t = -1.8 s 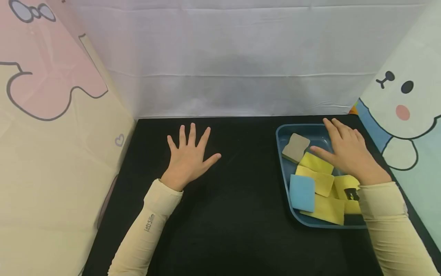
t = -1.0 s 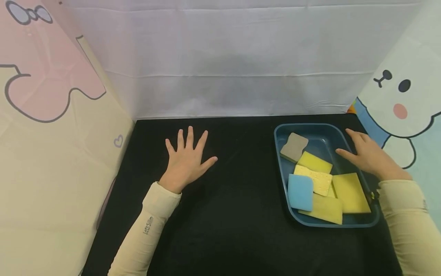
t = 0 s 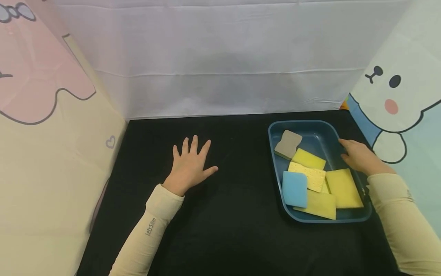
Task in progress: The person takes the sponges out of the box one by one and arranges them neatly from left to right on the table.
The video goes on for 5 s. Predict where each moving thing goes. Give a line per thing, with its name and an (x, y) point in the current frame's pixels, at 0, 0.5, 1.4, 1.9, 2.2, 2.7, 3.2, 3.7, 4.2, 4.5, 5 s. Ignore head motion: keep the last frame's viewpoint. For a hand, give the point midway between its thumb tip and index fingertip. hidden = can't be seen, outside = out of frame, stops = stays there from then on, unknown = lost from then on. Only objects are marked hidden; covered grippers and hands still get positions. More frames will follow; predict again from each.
blue sponge: (295, 189) (295, 189) (295, 189) (300, 191) (300, 191) (302, 188) (291, 177) (241, 162) (201, 154) (182, 150) (167, 148)
left hand: (213, 154) (228, 157) (296, 186) (299, 192) (300, 190) (302, 187) (289, 174) (242, 160) (201, 152) (181, 148) (167, 146)

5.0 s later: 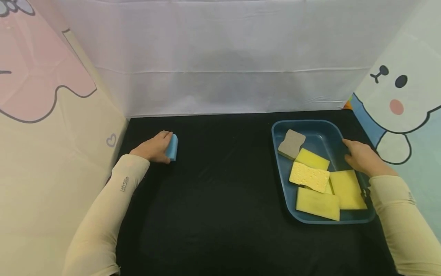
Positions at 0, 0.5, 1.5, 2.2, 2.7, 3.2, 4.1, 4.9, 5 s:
pale yellow wavy sponge: (309, 177) (309, 177) (309, 177) (309, 177) (309, 177) (309, 177) (312, 178) (314, 171) (314, 168)
left hand: (170, 145) (167, 146) (177, 146) (230, 151) (272, 161) (298, 172) (299, 174) (300, 169) (299, 168)

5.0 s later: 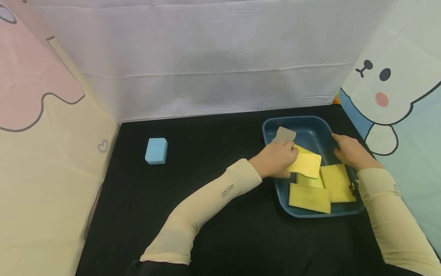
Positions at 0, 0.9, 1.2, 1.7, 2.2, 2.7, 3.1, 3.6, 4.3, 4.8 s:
pale yellow wavy sponge: (304, 163) (230, 150) (214, 150) (193, 146) (185, 144) (181, 144) (182, 145) stops
left hand: (290, 163) (223, 150) (207, 150) (185, 152) (184, 154) (185, 153) (184, 153) (184, 153) (199, 153) (225, 159)

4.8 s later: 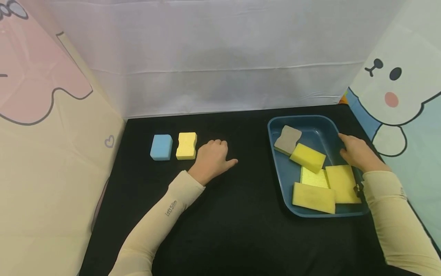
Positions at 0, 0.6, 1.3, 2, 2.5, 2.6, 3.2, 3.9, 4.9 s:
dull yellow rectangular sponge: (314, 198) (314, 198) (314, 198) (326, 201) (325, 200) (326, 197) (317, 181) (251, 157) (223, 138)
left hand: (230, 157) (275, 174) (309, 202) (314, 195) (312, 195) (313, 194) (304, 185) (242, 158) (224, 151)

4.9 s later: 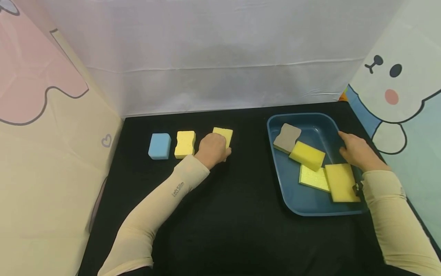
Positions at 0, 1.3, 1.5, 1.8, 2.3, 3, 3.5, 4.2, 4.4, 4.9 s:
bright yellow thick sponge: (307, 156) (307, 156) (307, 156) (307, 156) (307, 156) (307, 156) (307, 156) (314, 159) (314, 159) (317, 157)
left hand: (223, 150) (220, 148) (219, 148) (220, 148) (219, 147) (256, 145) (293, 152) (305, 158) (306, 157) (311, 155)

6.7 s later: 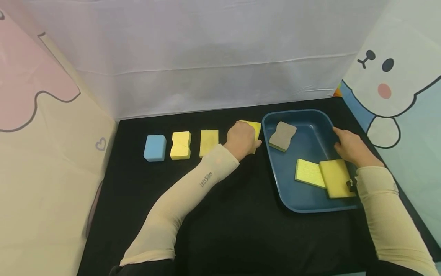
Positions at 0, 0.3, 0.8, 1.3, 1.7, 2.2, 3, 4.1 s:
bright yellow thick sponge: (252, 131) (245, 134) (242, 136) (241, 136) (241, 142) stops
left hand: (251, 135) (243, 133) (239, 137) (238, 140) (242, 142) (247, 143) (280, 153) (289, 140)

